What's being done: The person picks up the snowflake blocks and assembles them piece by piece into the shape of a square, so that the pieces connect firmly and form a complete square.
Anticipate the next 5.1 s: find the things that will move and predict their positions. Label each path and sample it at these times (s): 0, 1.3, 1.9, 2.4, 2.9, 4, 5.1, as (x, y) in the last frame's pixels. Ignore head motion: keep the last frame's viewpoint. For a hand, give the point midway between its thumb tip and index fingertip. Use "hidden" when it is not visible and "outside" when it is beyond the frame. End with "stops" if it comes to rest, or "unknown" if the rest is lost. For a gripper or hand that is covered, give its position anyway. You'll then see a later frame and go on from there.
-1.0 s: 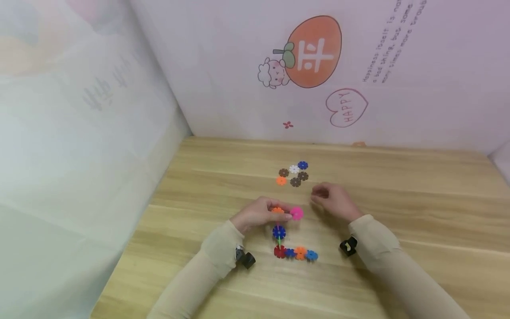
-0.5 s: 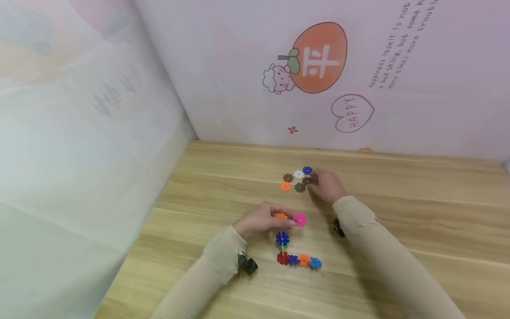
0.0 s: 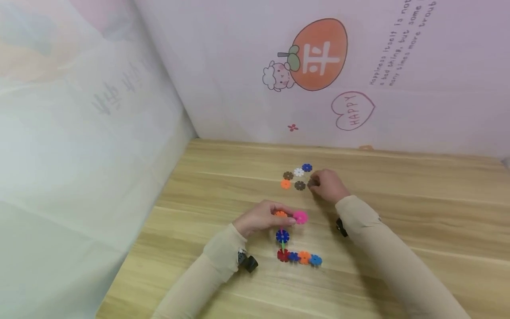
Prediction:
multicolored snowflake block assembly: (282, 237) (282, 236) (283, 238) (282, 238) (283, 242) (281, 250) (281, 254)
brown snowflake block: (312, 183) (312, 219) (311, 219) (309, 221) (308, 221) (295, 216) (291, 218)
right hand: (316, 184) (319, 222) (316, 222) (315, 225) (313, 223) (316, 204) (305, 186)

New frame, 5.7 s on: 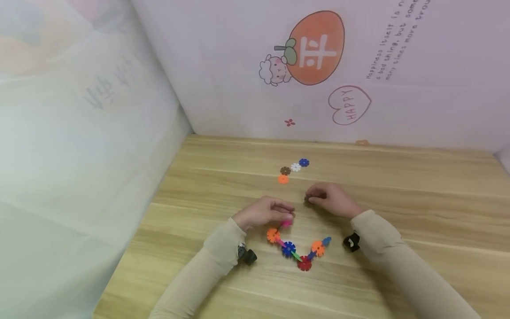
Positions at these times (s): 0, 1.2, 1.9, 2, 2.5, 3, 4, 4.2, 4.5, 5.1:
multicolored snowflake block assembly: (288, 249) (291, 251) (289, 251) (290, 253) (290, 255) (292, 247) (294, 246) (297, 245) (299, 245) (302, 247)
brown snowflake block: (290, 214) (290, 216) (290, 216) (290, 216) (283, 219) (276, 214) (281, 213) (281, 213) (282, 212) (285, 215)
brown snowflake block: (308, 198) (293, 209) (294, 207) (294, 207) (288, 210) (278, 205) (283, 204) (283, 204) stops
blue snowflake block: (304, 163) (304, 163) (304, 163) (304, 163) (304, 163) (304, 163) (316, 181) (313, 188) (302, 203) (298, 207)
left hand: (299, 214) (300, 217) (299, 215) (299, 213) (292, 212) (282, 208) (288, 206) (288, 206) (288, 206) (292, 208)
right hand: (312, 198) (299, 207) (301, 204) (301, 206) (302, 195) (312, 172) (319, 181) (319, 191) (309, 206) (304, 213)

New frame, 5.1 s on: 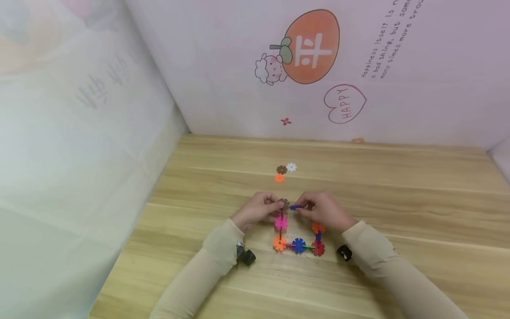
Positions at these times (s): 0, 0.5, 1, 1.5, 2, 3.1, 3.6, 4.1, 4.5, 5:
orange snowflake block: (280, 178) (280, 178) (280, 178) (280, 178) (280, 178) (286, 184) (300, 198) (302, 208) (298, 207) (295, 209)
right hand: (301, 211) (298, 211) (296, 213) (297, 207) (296, 187) (289, 187) (305, 197) (307, 206) (303, 205) (300, 207)

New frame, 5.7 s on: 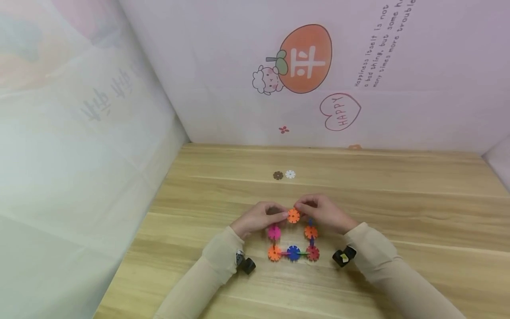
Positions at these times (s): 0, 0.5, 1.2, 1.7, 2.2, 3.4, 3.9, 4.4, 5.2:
white snowflake block: (290, 174) (290, 174) (288, 173) (287, 181) (307, 199) (304, 214) (301, 216) (299, 216) (294, 211)
right hand: (300, 208) (311, 192) (295, 176) (293, 181) (310, 198) (307, 218) (304, 219) (304, 219) (311, 201)

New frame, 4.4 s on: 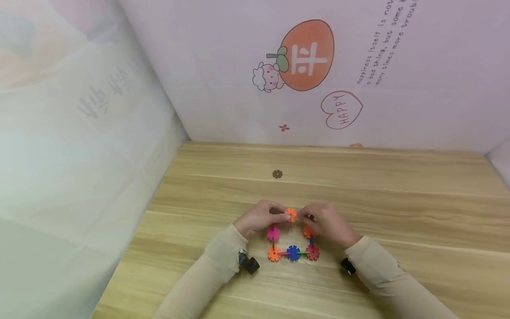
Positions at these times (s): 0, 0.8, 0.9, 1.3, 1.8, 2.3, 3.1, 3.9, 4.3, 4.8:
multicolored snowflake block assembly: (293, 253) (290, 248) (290, 248) (286, 247) (285, 247) (284, 247) (282, 246) (287, 247) stops
brown snowflake block: (274, 211) (267, 208) (266, 208) (262, 210) (261, 209) (260, 209) (259, 207) (265, 208) stops
orange snowflake block: (291, 214) (284, 211) (283, 211) (278, 212) (277, 211) (277, 210) (276, 210) (282, 210) stops
white snowflake block: (300, 216) (294, 211) (293, 211) (288, 211) (287, 210) (287, 211) (286, 209) (292, 209) (293, 212) (291, 214)
brown snowflake block: (277, 174) (277, 174) (277, 174) (277, 174) (277, 174) (276, 174) (296, 191) (302, 211) stops
left hand: (296, 217) (288, 213) (287, 213) (282, 214) (281, 213) (282, 213) (280, 211) (286, 211) stops
right hand: (304, 219) (311, 201) (310, 199) (297, 184) (284, 174) (277, 177) (299, 193) (308, 208) (305, 210) (303, 211)

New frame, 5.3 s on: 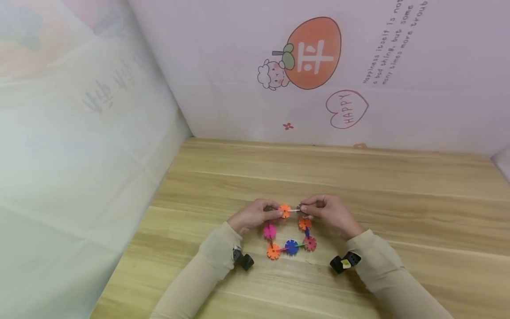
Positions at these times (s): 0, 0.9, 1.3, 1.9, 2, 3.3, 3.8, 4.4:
brown snowflake block: (269, 208) (268, 207) (268, 206) (267, 206) (267, 206) (266, 206) (267, 207) (278, 200)
orange snowflake block: (284, 211) (285, 211) (285, 209) (284, 208) (284, 208) (283, 207) (285, 209) (294, 204)
white snowflake block: (294, 210) (295, 210) (295, 208) (293, 208) (293, 207) (293, 207) (295, 208) (304, 204)
brown snowflake block: (303, 210) (304, 210) (303, 208) (302, 207) (302, 207) (301, 206) (303, 208) (312, 204)
left hand: (289, 215) (289, 211) (288, 210) (288, 209) (287, 209) (287, 209) (288, 210) (299, 205)
right hand: (306, 207) (320, 204) (308, 217) (310, 217) (310, 216) (306, 211) (306, 213) (316, 209)

